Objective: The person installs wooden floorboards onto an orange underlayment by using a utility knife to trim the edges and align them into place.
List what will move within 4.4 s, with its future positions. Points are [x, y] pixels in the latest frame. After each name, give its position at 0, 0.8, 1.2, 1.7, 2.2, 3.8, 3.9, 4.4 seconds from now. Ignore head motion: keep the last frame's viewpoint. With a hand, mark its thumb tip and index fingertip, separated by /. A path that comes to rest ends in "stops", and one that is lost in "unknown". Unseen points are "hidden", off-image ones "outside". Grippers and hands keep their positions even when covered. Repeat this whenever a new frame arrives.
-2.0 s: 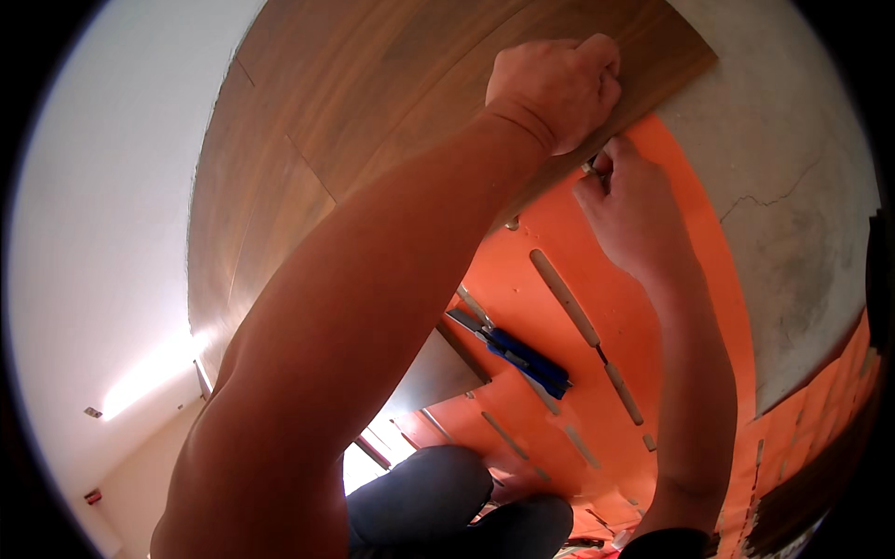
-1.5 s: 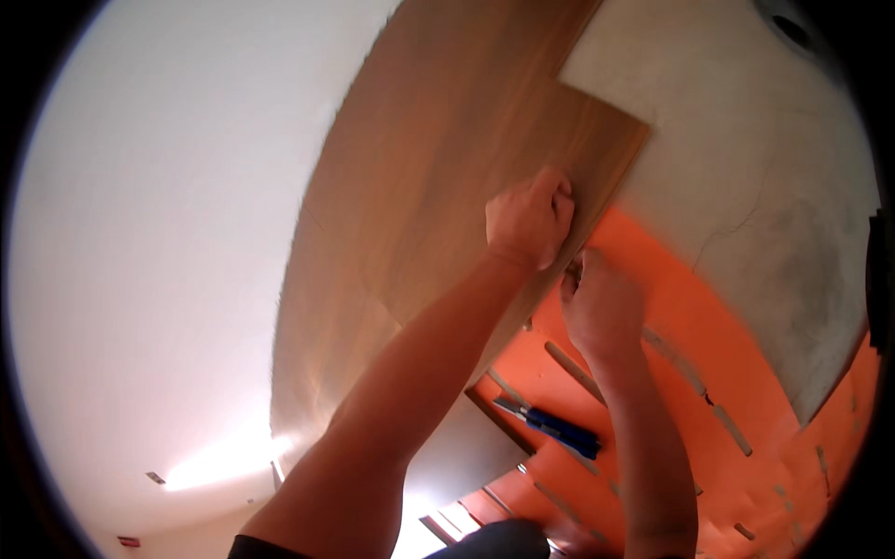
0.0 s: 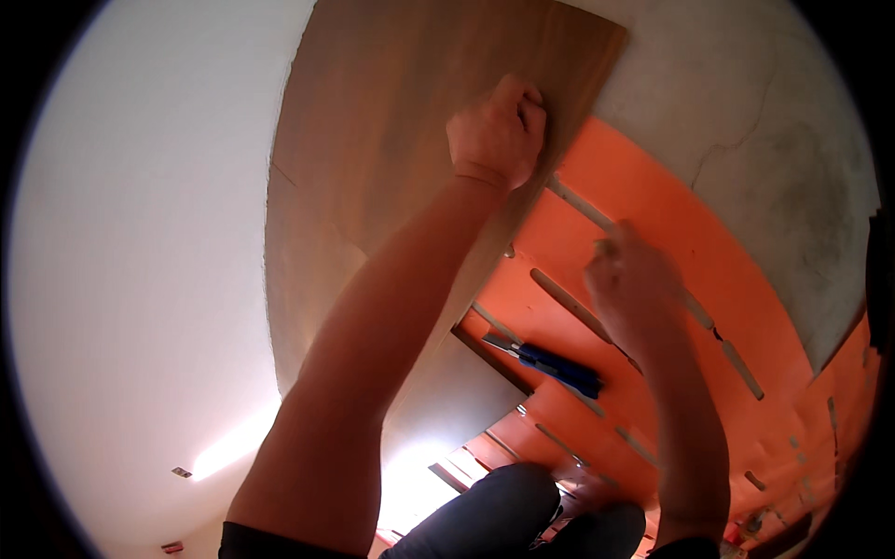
small tan wood chip: [606, 249] [664, 182] [664, 172] [670, 189] [626, 174] hidden hidden hidden
left hand: [526, 100]/[528, 104] [483, 91]/[495, 83] [486, 89]/[494, 82] [664, 197]/[667, 185] [602, 162]/[631, 171] [608, 27]/[589, 14] [607, 17]/[590, 8] [510, 168]/[481, 196]
right hand: [604, 253]/[608, 256] [656, 195]/[655, 203] [658, 188]/[668, 195] [673, 200]/[678, 211] [660, 207]/[662, 194] [741, 215]/[741, 198] [747, 219]/[746, 202] [681, 222]/[682, 203]

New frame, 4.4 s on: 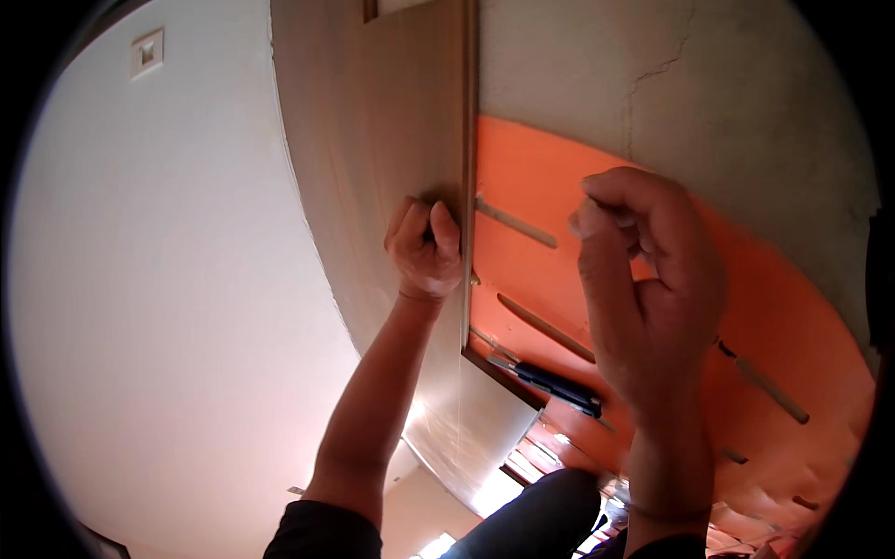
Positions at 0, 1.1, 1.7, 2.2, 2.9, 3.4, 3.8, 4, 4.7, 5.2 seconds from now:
blue utility knife: [551, 386] [551, 386] [543, 373] [542, 356] [499, 321] [490, 312] [498, 333] [520, 333] [512, 305] [519, 304]
left hand: [439, 201]/[431, 231] [463, 179]/[464, 196] [462, 175]/[463, 192] [448, 180]/[449, 198] [440, 181]/[443, 201] [438, 181]/[439, 203] [443, 185]/[442, 206] [450, 180]/[449, 199] [460, 179]/[457, 199] [461, 180]/[457, 199]
right hand: [591, 222]/[585, 194] [487, 298]/[492, 275] [579, 399]/[574, 373] [542, 397]/[557, 373] [487, 350]/[504, 324] [479, 349]/[508, 326] [493, 362]/[514, 345] [511, 358]/[533, 337] [518, 325]/[539, 304] [528, 325]/[555, 320]

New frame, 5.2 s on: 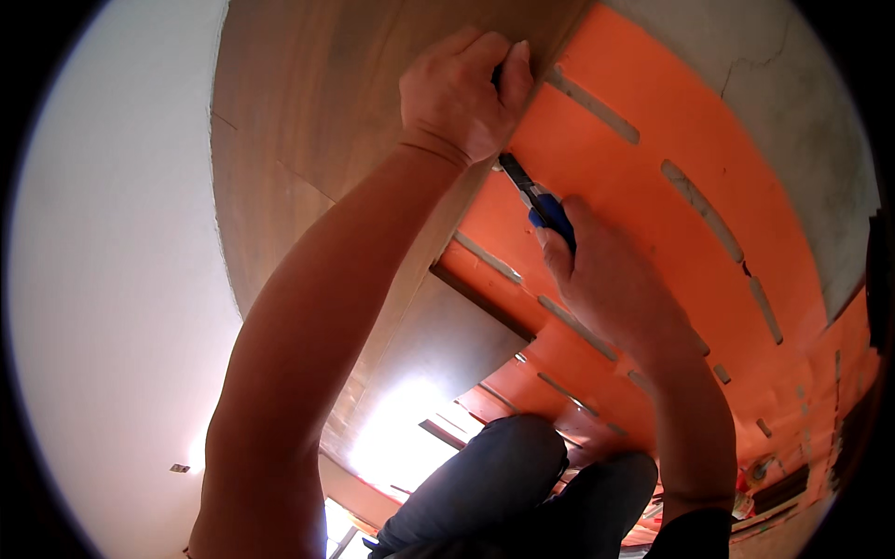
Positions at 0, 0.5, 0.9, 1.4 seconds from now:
blue utility knife: [543, 208] [540, 209] [537, 213] [538, 246]
right hand: [553, 233]/[569, 235] [556, 239]/[571, 240] [555, 239]/[574, 238] [534, 281]/[555, 246]

